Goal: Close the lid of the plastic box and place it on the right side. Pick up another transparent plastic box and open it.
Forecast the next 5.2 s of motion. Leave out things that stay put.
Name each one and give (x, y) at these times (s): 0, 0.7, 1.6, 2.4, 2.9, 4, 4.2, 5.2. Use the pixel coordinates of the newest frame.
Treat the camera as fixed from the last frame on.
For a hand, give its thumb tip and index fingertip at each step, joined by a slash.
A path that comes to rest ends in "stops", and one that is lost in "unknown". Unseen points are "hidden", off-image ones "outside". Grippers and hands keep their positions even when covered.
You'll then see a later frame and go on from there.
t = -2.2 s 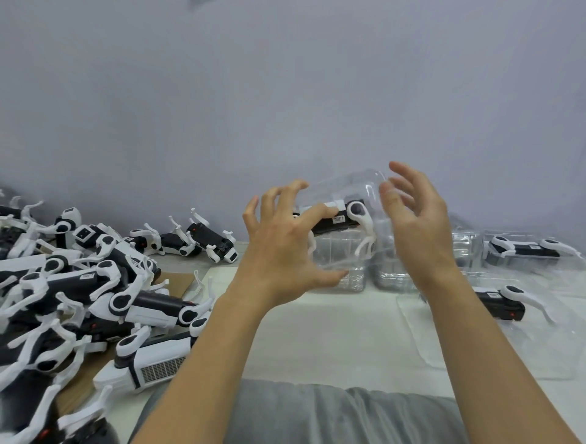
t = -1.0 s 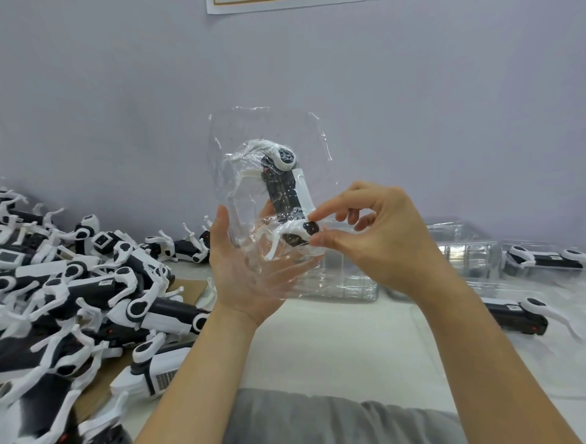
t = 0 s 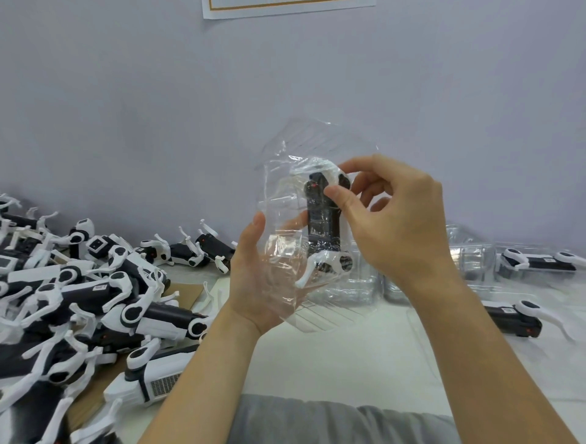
clear plastic box with a black-and-white device inside: (316, 224) (297, 220) (342, 332) (396, 327) (515, 328) (523, 325) stops
stack of clear plastic boxes: (343, 282) (343, 282) (343, 282) (343, 282) (343, 282) (326, 258) (324, 271) (294, 243)
clear plastic box with a black-and-white device inside: (511, 330) (511, 330) (511, 330) (511, 330) (585, 318) hidden hidden hidden
left hand: (277, 216)/(318, 216) (268, 208)/(312, 213) (352, 297)/(338, 263) (239, 243)/(251, 236) (247, 246)/(260, 240) (270, 258)/(277, 252) (291, 271)/(270, 249) (293, 234)/(271, 236)
right hand: (324, 185)/(333, 174) (319, 181)/(330, 174) (359, 211)/(341, 207) (307, 316)/(279, 297) (412, 286)/(403, 279) (348, 259)/(339, 250) (355, 255)/(343, 249) (330, 240)/(336, 246)

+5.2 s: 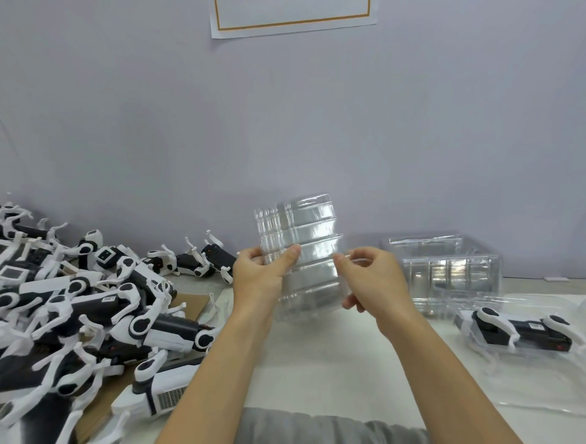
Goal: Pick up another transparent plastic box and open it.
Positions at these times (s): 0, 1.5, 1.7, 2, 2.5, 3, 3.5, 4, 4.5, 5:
stack of clear plastic boxes: (300, 256) (307, 262) (309, 261) (295, 259) (288, 263) (278, 264) (313, 285) (323, 271) stops
clear plastic clamshell box: hidden hidden hidden (361, 248) (432, 179) (405, 186) (383, 193) (377, 190) (342, 221) (332, 222)
left hand: (298, 246)/(276, 248) (300, 252)/(288, 251) (299, 252)/(288, 251) (281, 253)/(275, 252) (278, 257)/(248, 261) (289, 274)/(281, 271) (312, 314)/(306, 325) (339, 319)/(337, 290) (255, 235)/(266, 236) (294, 216)/(311, 215)
right hand: (336, 252)/(341, 257) (331, 247)/(328, 246) (335, 247)/(336, 248) (376, 235)/(370, 234) (470, 201)/(451, 188) (444, 203)/(425, 189) (423, 205)/(402, 195) (424, 195)/(400, 186) (361, 204)/(352, 205) (351, 205)/(341, 203)

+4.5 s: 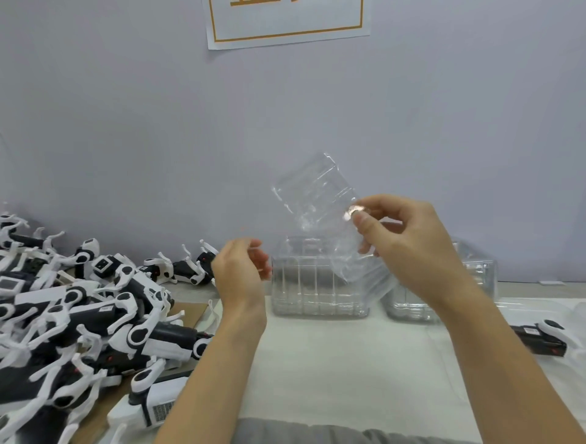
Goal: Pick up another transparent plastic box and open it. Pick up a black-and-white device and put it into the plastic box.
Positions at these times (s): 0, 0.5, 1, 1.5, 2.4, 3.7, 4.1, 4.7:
clear plastic clamshell box: (337, 229) (327, 230) (354, 315) (346, 349) stops
black-and-white robot dog device: (169, 341) (169, 341) hidden hidden (271, 259) (313, 221) (322, 234) (321, 227)
left hand: (251, 243)/(262, 244) (290, 224)/(306, 223) (243, 275)/(246, 280) (229, 333)/(233, 326) (246, 185)/(250, 183) (276, 198)/(289, 213) (318, 212)/(317, 202) (299, 219)/(299, 204)
right hand: (355, 212)/(346, 213) (345, 213)/(336, 211) (336, 302)/(336, 299) (339, 362)/(330, 341) (252, 278)/(262, 239) (324, 234)/(327, 190) (322, 255)/(318, 227) (319, 250)/(327, 212)

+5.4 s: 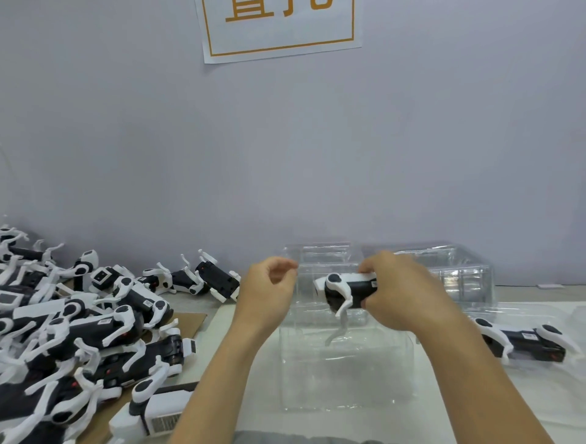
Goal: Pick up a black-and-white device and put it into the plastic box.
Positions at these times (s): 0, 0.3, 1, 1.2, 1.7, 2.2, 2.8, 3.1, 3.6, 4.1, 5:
clear plastic clamshell box: (347, 357) (347, 357) (337, 359) (336, 359) (330, 358) (330, 358) (328, 358) (328, 358) (327, 359) (326, 358) (330, 353)
black-and-white robot dog device: (353, 289) (331, 303) (325, 321) (325, 323) (322, 325) (322, 328) (321, 335) (321, 338) (315, 340) (318, 339) (336, 334)
left hand: (292, 267)/(301, 265) (288, 308)/(301, 307) (282, 311)/(300, 309) (282, 310)/(300, 307) (293, 309)/(300, 308) (292, 308)/(295, 303) (291, 319)/(295, 307) (290, 330)/(293, 308) (286, 331)/(291, 307) (288, 325)/(292, 306) (344, 329)/(361, 309)
right hand: (372, 295)/(357, 277) (346, 310)/(330, 292) (332, 327)/(316, 305) (320, 328)/(311, 307) (321, 323)/(319, 325) (323, 330)/(316, 330) (325, 334)/(316, 337) (323, 337)/(312, 340) (302, 341)/(290, 330) (305, 316)/(295, 318) (353, 309)/(359, 296)

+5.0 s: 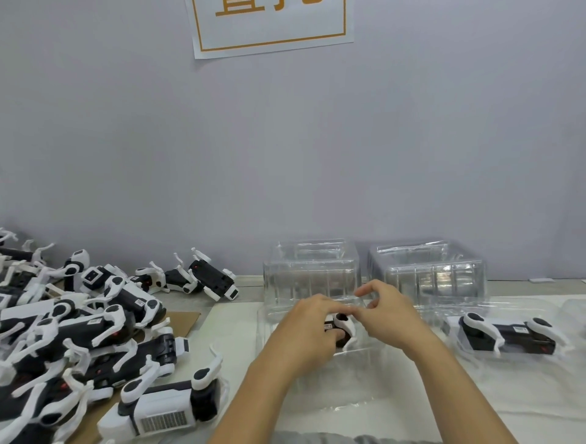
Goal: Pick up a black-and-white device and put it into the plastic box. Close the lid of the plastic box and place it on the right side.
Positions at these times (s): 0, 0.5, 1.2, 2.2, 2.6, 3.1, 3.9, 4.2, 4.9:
clear plastic clamshell box: (322, 350) (318, 353) (313, 352) (311, 354) (314, 348) (320, 340) (332, 247) (313, 233) (223, 227)
black-and-white robot dog device: (330, 330) (331, 332) (309, 334) (297, 340) (314, 332) (322, 323) (323, 238) (302, 233) (244, 218)
left hand: (338, 325)/(355, 305) (338, 325)/(340, 306) (279, 301)/(283, 291) (289, 293)/(295, 297) (335, 366)/(320, 325) (345, 362)/(329, 313) (344, 302)/(327, 235) (345, 275)/(313, 222) (193, 227)/(254, 226)
right hand: (347, 305)/(353, 293) (338, 307)/(345, 296) (320, 321)/(322, 316) (291, 323)/(277, 326) (343, 275)/(326, 276) (353, 268)/(339, 261) (352, 226)/(368, 191) (407, 207)/(394, 182) (309, 237)/(300, 226)

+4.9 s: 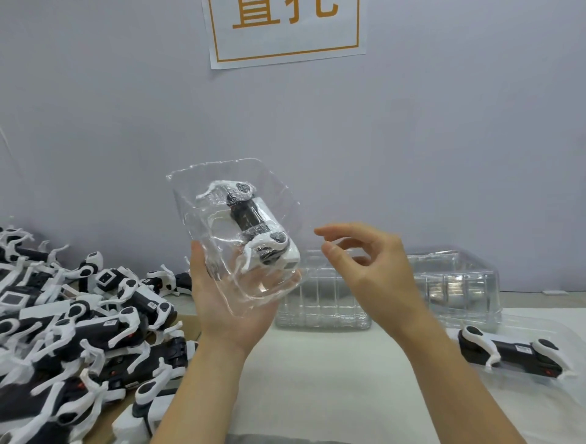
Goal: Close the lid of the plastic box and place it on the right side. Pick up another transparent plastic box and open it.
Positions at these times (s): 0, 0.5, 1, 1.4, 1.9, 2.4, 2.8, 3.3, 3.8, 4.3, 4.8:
clear plastic box with a black-and-white device inside: (509, 363) (509, 363) (509, 363) (509, 363) (509, 363) (509, 363) (509, 363) (509, 363) (585, 367) hidden hidden
clear plastic clamshell box: (238, 233) (249, 230) (259, 233) (298, 253) (315, 266) (345, 356) (351, 362) (376, 357) (444, 359) (547, 357) (562, 359)
black-and-white robot dog device: (258, 224) (265, 222) (274, 226) (308, 246) (317, 255) (345, 342) (346, 343) (372, 338) (447, 340) (548, 341) (562, 342)
left hand: (209, 233)/(266, 232) (217, 232)/(271, 235) (223, 232)/(278, 234) (255, 239)/(298, 244) (302, 254)/(314, 251) (368, 389)/(356, 326) (235, 273)/(253, 268) (243, 274)/(260, 271) (252, 279)/(267, 278) (255, 284)/(271, 282) (260, 287)/(277, 285)
right hand: (322, 245)/(314, 234) (294, 251)/(288, 240) (299, 256)/(296, 257) (315, 222)/(318, 205) (376, 207)/(370, 189) (394, 246)/(378, 227) (315, 275)/(303, 256) (265, 316)/(261, 293) (330, 306)/(326, 299) (418, 312)/(419, 318) (401, 289)/(397, 280)

